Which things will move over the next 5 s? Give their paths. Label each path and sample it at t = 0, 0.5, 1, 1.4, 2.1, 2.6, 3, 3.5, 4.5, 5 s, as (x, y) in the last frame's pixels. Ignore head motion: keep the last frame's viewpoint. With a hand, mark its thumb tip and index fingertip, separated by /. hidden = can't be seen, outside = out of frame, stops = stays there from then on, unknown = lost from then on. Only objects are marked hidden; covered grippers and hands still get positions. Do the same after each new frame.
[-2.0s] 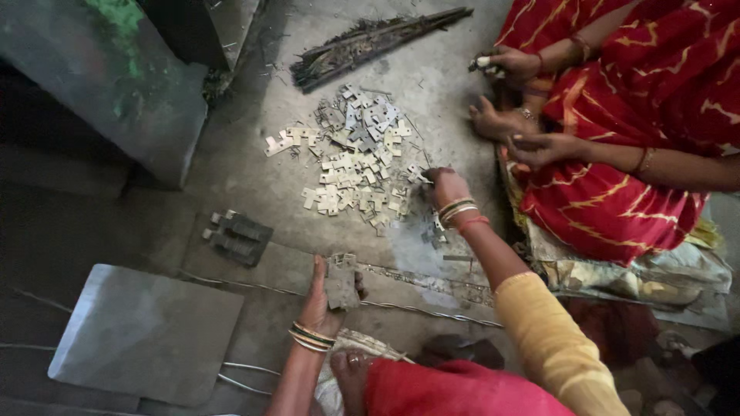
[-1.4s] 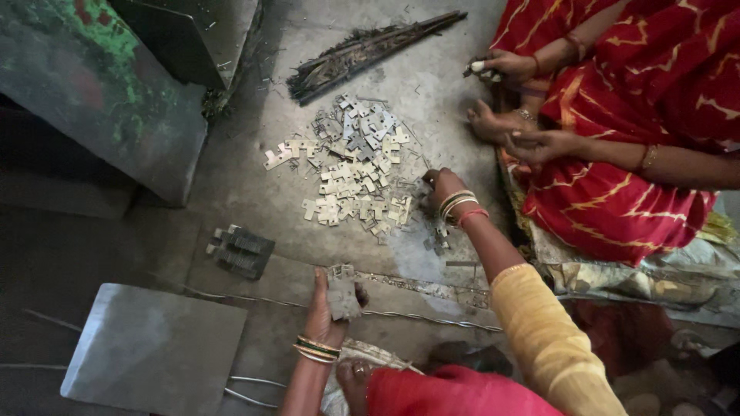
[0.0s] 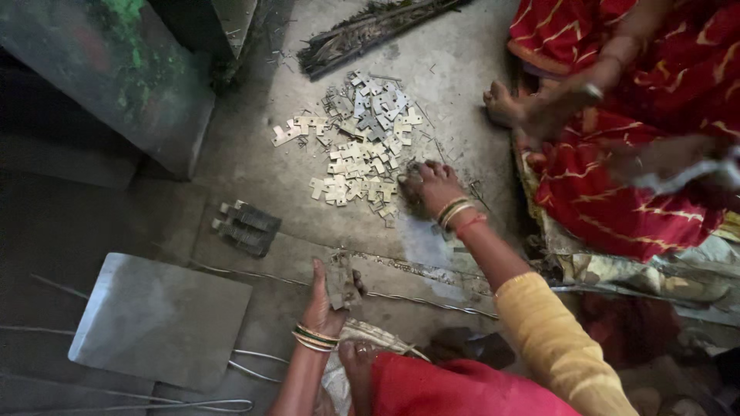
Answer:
stack of metal hinge plates: (340, 280) (342, 270) (354, 280) (355, 277) (344, 274) (351, 276) (350, 274) (347, 286) (330, 286) (331, 284)
left hand: (314, 262)/(345, 265) (302, 258)/(343, 253) (321, 258)/(358, 258) (332, 260)/(356, 260) (343, 272)/(344, 260) (331, 259)/(350, 254) (322, 261)/(351, 254) (338, 272)/(342, 267) (328, 285)/(328, 278) (328, 279)/(328, 274)
right hand: (420, 198)/(404, 179) (446, 193)/(439, 186) (369, 237)/(351, 227) (418, 226)/(417, 221) (403, 208)/(399, 194) (377, 249)/(367, 241) (406, 219)/(403, 204) (412, 213)/(416, 191) (383, 238)/(390, 219) (377, 214)/(382, 185)

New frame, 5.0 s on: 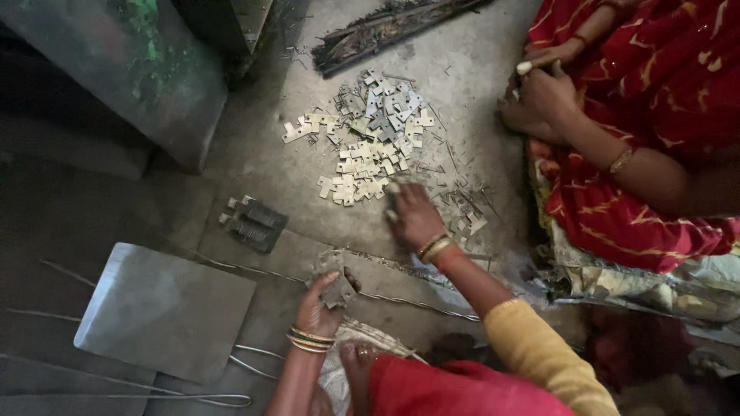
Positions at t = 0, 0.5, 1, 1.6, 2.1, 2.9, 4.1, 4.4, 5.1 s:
stack of metal hinge plates: (335, 280) (336, 278) (348, 274) (348, 270) (352, 263) (335, 272) (345, 266) (346, 262) (341, 268)
left hand: (332, 275)/(333, 270) (332, 277)/(338, 271) (339, 267)/(345, 257) (345, 265)/(346, 253) (352, 260)/(348, 244) (331, 265)/(334, 254) (326, 256)/(344, 247) (336, 257)/(345, 241) (315, 252)/(344, 243)
right hand: (384, 212)/(390, 183) (425, 200)/(425, 191) (421, 198)/(431, 189) (458, 189)/(454, 178) (409, 217)/(401, 208) (334, 206)/(326, 174) (406, 214)/(406, 199) (380, 237)/(377, 215) (400, 212)/(405, 199)

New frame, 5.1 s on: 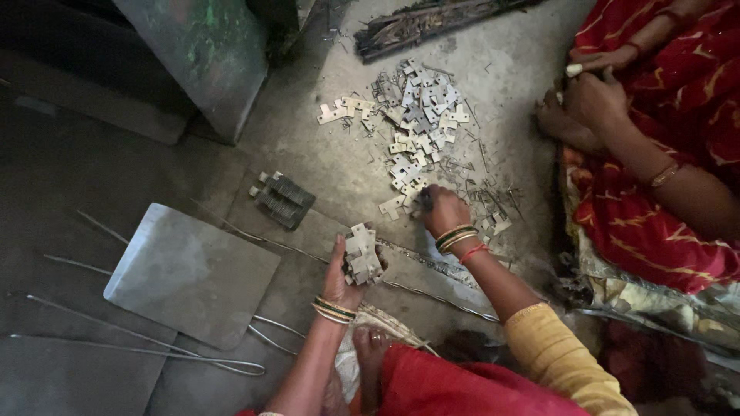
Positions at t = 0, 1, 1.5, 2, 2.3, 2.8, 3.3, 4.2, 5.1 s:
left hand: (339, 237)/(366, 232) (363, 245)/(365, 232) (359, 253)/(363, 247) (345, 241)/(360, 237) (350, 237)/(365, 233) (344, 238)/(362, 233) (338, 238)/(358, 234) (344, 241)/(361, 237) (339, 243)/(360, 240)
right hand: (422, 207)/(428, 194) (420, 232)/(416, 225) (420, 176)/(420, 165) (427, 175)/(426, 165) (410, 184)/(407, 186) (409, 208)/(389, 194) (410, 217)/(402, 195) (420, 173)/(405, 167) (448, 180)/(436, 167)

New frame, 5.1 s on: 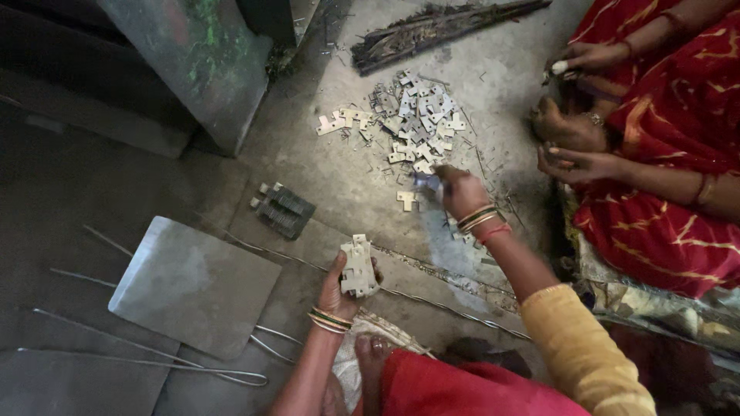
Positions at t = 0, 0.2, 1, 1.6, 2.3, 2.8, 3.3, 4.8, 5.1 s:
stack of metal hinge plates: (358, 267) (359, 264) (357, 268) (356, 272) (342, 280) (338, 279) (338, 283) (368, 268) (389, 257)
left hand: (341, 254)/(363, 250) (345, 256)/(362, 247) (349, 262)/(359, 252) (346, 265)/(357, 255) (331, 274)/(344, 266) (328, 272)/(342, 263) (327, 277)/(340, 268) (358, 265)/(367, 253) (373, 250)/(384, 238)
right hand: (449, 186)/(436, 173) (444, 195)/(441, 181) (428, 214)/(425, 191) (435, 199)/(420, 181) (435, 196)/(435, 185) (405, 207)/(407, 200) (412, 191)/(418, 190) (455, 242)/(456, 236) (415, 270)/(424, 265)

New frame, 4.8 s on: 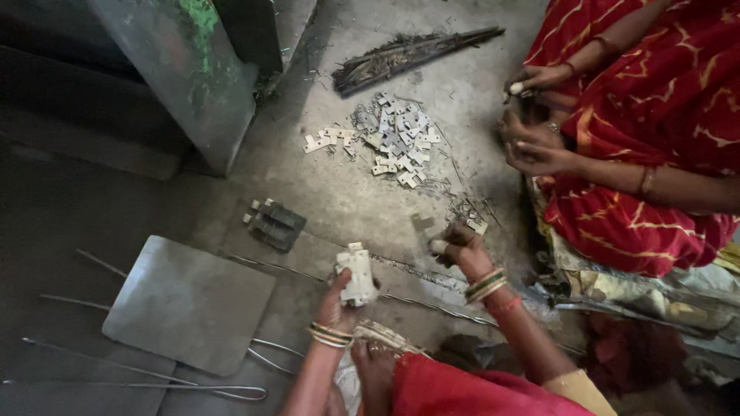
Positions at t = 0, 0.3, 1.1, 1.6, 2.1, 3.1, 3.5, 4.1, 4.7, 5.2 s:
stack of metal hinge plates: (357, 275) (377, 262) (399, 225) (395, 227) (391, 229) (389, 223) (393, 224) (369, 221) (301, 240) (290, 236)
left hand: (348, 273)/(356, 261) (361, 257)/(371, 246) (402, 253)/(386, 224) (400, 252)/(359, 187) (401, 261)/(369, 209) (396, 262)/(371, 207) (387, 244)/(388, 210) (383, 241)/(361, 222) (315, 260)/(286, 226) (307, 250)/(273, 216)
right hand: (438, 246)/(439, 241) (403, 272)/(411, 266) (400, 248)/(405, 205) (397, 252)/(396, 218) (389, 254)/(400, 200) (389, 248)/(394, 205) (387, 250)/(396, 204) (395, 256)/(401, 208) (389, 249)/(397, 208) (391, 251)/(396, 209)

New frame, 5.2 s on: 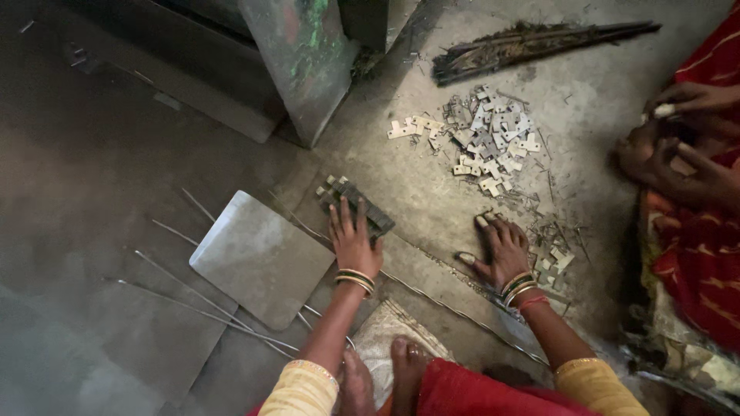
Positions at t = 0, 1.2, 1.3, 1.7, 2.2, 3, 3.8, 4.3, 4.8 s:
small bunch of metal hinge plates: hidden (433, 126) (433, 126) (432, 118) (425, 138) (423, 216) (439, 209) (439, 256) (440, 244)
handful of metal hinge plates: hidden (512, 123) (512, 123) (513, 114) (496, 143) (490, 189) (515, 191) stops
notched metal hinge plate: hidden hidden hidden hidden hidden hidden (470, 203) (462, 243) (464, 252)
left hand: (381, 238)/(358, 199) (425, 213)/(403, 178) (437, 207)/(421, 175) (425, 142)/(431, 123) (421, 161)/(425, 155) (423, 209)/(414, 202) (428, 218)/(425, 211) (442, 266)/(444, 252) (437, 256)/(437, 238)
right hand: (464, 259)/(480, 217) (479, 247)/(484, 214) (486, 225)/(493, 198) (520, 133)/(520, 103) (501, 157)/(489, 141) (491, 194)/(487, 187) (488, 227)/(482, 217) (481, 258)/(477, 247) (483, 259)/(479, 249)

